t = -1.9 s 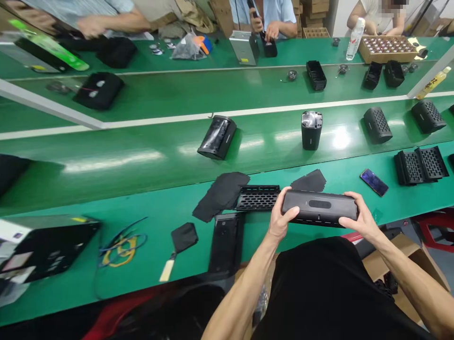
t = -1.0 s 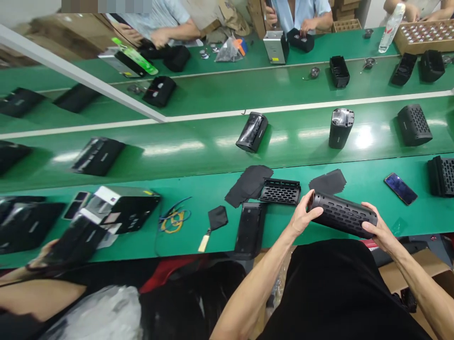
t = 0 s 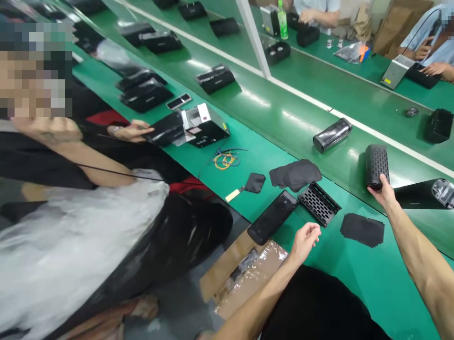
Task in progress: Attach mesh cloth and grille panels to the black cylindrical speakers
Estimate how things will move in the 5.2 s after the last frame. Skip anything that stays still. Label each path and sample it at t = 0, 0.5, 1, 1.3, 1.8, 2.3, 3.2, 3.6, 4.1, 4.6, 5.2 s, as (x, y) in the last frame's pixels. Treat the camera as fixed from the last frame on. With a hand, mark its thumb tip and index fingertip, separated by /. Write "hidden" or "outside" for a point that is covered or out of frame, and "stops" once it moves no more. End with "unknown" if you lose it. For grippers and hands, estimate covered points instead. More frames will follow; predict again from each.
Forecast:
black cylindrical speaker with grille: (377, 167) (389, 174) stops
black perforated grille panel: (319, 203) (319, 203) (328, 259) (338, 262) (345, 267) (349, 269) (337, 261) (346, 267) (354, 270) (353, 267) (352, 264)
black mesh cloth: (362, 230) (362, 230) (362, 230) (367, 226) (361, 247) (354, 271) (336, 267) (347, 272) (356, 277) (355, 272) (354, 270)
left hand: (322, 229)/(320, 231) (307, 213)/(309, 227) (322, 235)/(326, 238) (340, 249)/(337, 244) (341, 261)/(339, 248) (342, 274)/(338, 266) (327, 247)/(329, 240) (336, 253)/(334, 244) (344, 253)/(341, 242) (342, 250)/(342, 240) (339, 248)/(341, 237)
right hand: (381, 172)/(382, 179) (325, 223)/(325, 226) (358, 229)/(361, 238) (365, 227)/(363, 231) unknown

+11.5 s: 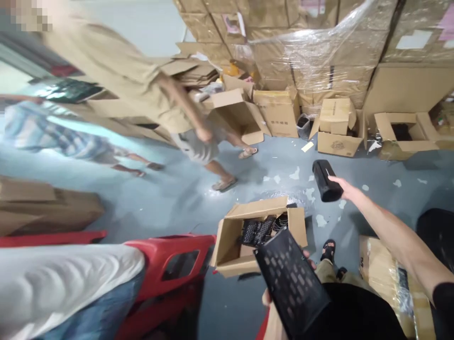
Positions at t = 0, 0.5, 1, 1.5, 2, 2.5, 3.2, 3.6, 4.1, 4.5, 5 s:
black cylindrical speaker: (327, 180) outside outside hidden hidden hidden hidden hidden hidden hidden hidden
black perforated grille panel: (291, 280) (403, 276) outside hidden hidden hidden hidden hidden hidden hidden hidden
black mesh cloth: (291, 280) (403, 276) outside hidden hidden hidden hidden hidden hidden hidden hidden
left hand: (262, 308)/(292, 252) (384, 252)/(424, 275) unknown
right hand: (327, 178)/(325, 180) outside outside unknown

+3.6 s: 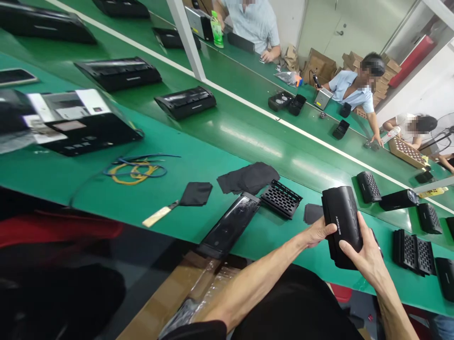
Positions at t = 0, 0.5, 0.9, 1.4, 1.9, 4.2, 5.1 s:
black cylindrical speaker: (343, 227) (340, 215) (349, 218) (350, 220) (346, 230) (334, 254) (350, 196)
black perforated grille panel: (329, 228) (326, 220) (342, 228) (347, 233) hidden (337, 251) (353, 195)
left hand: (335, 228)/(346, 214) (336, 213)/(338, 207) (329, 206)/(322, 182) (329, 215)/(329, 188) (334, 238)/(330, 200) (322, 230)/(317, 233) unknown
right hand: (343, 239)/(359, 213) (339, 242)/(363, 212) (357, 240)/(372, 224) (371, 244)/(379, 219) (348, 252)/(349, 218) (350, 259)/(347, 257) unknown

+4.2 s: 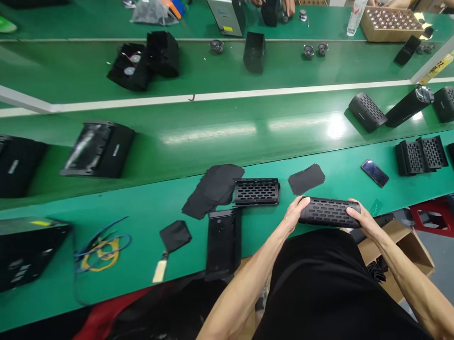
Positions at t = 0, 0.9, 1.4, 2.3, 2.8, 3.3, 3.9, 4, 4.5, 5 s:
black cylindrical speaker: (329, 213) (331, 140) (331, 112) stops
black perforated grille panel: (329, 212) (333, 138) (334, 109) stops
black perforated grille panel: (257, 192) (257, 192) (257, 192) (257, 192) (273, 228) (287, 221) (302, 214) stops
black mesh cloth: (306, 178) (306, 178) (306, 178) (306, 178) (306, 178) (308, 175) (314, 216) (318, 218) (308, 215) (304, 215)

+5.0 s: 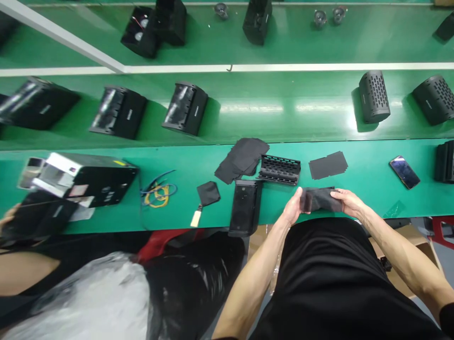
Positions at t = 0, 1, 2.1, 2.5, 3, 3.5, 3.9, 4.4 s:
black perforated grille panel: (319, 199) (315, 198) (322, 206) (322, 206) (322, 195) (321, 188) (319, 188) (313, 188)
left hand: (304, 189)/(311, 197) (300, 198)/(298, 191) (300, 200)/(297, 188) (299, 205)/(296, 188) (299, 202)/(296, 184) (300, 197)/(297, 179) (299, 194)/(297, 179) (297, 193)/(295, 178)
right hand: (329, 195)/(330, 194) (333, 191)/(333, 187) (342, 192)/(342, 187) (344, 191)/(344, 186) (346, 187)/(345, 182) (348, 184)/(346, 182) (346, 184)/(344, 183) (346, 179)/(344, 182)

